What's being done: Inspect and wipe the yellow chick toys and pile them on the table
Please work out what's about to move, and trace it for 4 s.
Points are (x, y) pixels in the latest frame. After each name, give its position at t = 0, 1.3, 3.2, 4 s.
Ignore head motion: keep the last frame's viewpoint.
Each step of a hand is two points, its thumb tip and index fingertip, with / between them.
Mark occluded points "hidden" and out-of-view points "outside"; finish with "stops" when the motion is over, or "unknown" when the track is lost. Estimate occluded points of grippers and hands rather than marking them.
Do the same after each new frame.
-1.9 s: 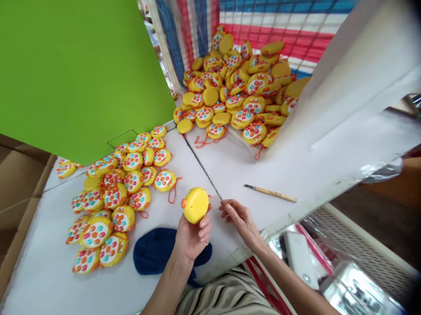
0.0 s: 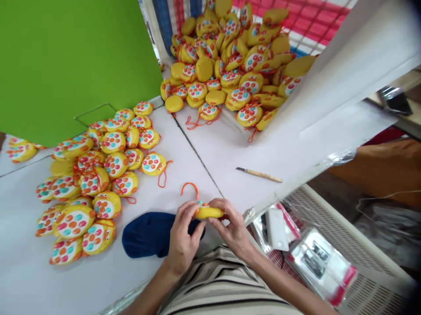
yellow chick toy: (209, 212) (136, 195) (141, 198) (141, 198)
yellow chick toy: hidden hidden (165, 138) (187, 185)
left hand: (199, 216)/(196, 204) (133, 196)/(124, 190) (170, 186)/(151, 169) (183, 200)/(181, 185)
right hand: (210, 215)/(211, 206) (202, 205)/(201, 205) (170, 140)/(172, 131) (197, 189)/(195, 169)

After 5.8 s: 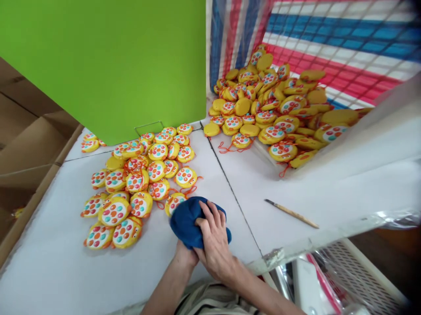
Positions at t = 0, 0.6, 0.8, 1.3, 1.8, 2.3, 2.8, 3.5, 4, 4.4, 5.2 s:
yellow chick toy: (180, 208) (201, 211) (221, 201) (214, 215) (211, 219) (208, 224) (209, 227) (164, 189) (167, 187) stops
yellow chick toy: (211, 129) (211, 129) (211, 129) (211, 129) (211, 129) (211, 129) (211, 129) (211, 129) (210, 127) (207, 134) (206, 204)
dark blue wiping cloth: (194, 222) (215, 204) (206, 200) stops
left hand: (192, 212)/(200, 212) (186, 206)/(193, 198) (197, 212)/(199, 204) (212, 219)/(205, 205) (214, 224)/(204, 206) (206, 216)/(204, 210) (209, 219)/(207, 212) (161, 197)/(164, 192) unknown
right hand: (197, 238)/(195, 224) (204, 229)/(206, 200) (228, 206)/(221, 200) (225, 215)/(219, 208) (222, 218)/(219, 216) (218, 221)/(214, 215) (216, 213)/(216, 211) (230, 186)/(228, 189) (218, 136)/(211, 126) (212, 132)/(209, 134) (217, 200)/(212, 195)

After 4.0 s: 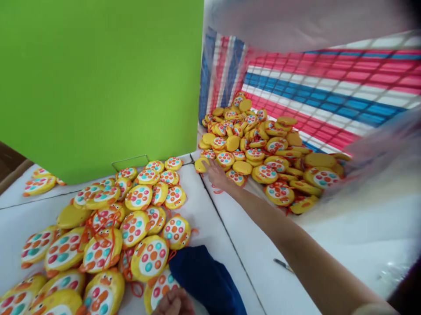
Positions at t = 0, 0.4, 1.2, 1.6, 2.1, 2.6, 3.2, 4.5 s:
yellow chick toy: (202, 164) (200, 174) (216, 314) outside outside outside (201, 300) outside
right hand: (211, 175)/(203, 163) (207, 174)/(203, 174) (233, 306)/(220, 281) (235, 310)/(222, 294) (237, 311)/(235, 311) outside/(224, 280) (241, 311)/(220, 283) outside

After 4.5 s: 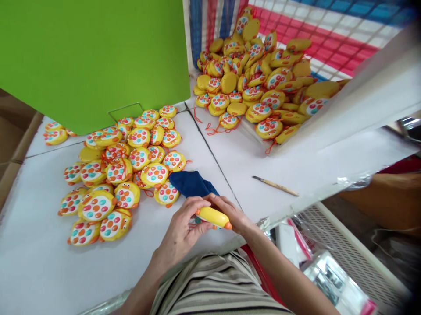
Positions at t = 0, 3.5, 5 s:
yellow chick toy: (213, 217) (107, 159) (107, 159)

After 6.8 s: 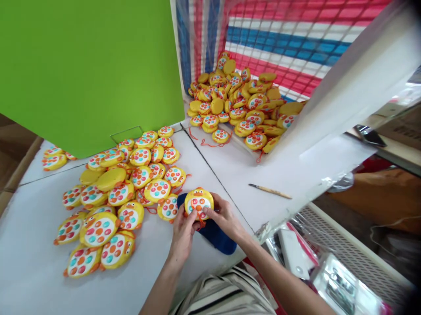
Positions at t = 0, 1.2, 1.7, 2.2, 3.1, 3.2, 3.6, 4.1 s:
yellow chick toy: (199, 204) (194, 216) (198, 214) (191, 222) (191, 226) (191, 227) (191, 226) (187, 231)
left hand: (197, 208)/(193, 202) (195, 226)/(191, 216) (155, 214)/(154, 209) (189, 228)/(185, 214) (191, 237)/(180, 212) (193, 240)/(182, 213) (191, 239)/(181, 214) (173, 226)/(179, 215)
right hand: (203, 208)/(201, 194) (199, 213)/(195, 208) (203, 210)/(199, 203) (195, 219)/(192, 208) (198, 222)/(198, 208) (197, 221)/(196, 209) (196, 220)/(193, 208) (193, 223)/(190, 213)

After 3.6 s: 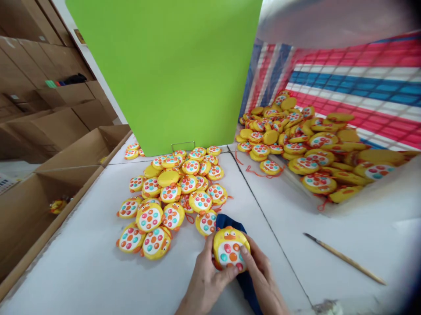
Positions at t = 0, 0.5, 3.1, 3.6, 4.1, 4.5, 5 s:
yellow chick toy: (232, 250) (226, 255) (185, 183) (148, 188) (152, 189) stops
yellow chick toy: (149, 217) (149, 217) (149, 217) (149, 217) (146, 217) (186, 240) (202, 259)
wooden-handled craft knife: (343, 257) (343, 257) (343, 257) (343, 257) (323, 253) (247, 265) (244, 279)
left hand: (238, 264)/(224, 232) (218, 241)/(220, 233) (192, 186)/(178, 173) (150, 183)/(142, 176) (148, 211)/(138, 204) (191, 233)/(180, 216) (210, 251)/(199, 231)

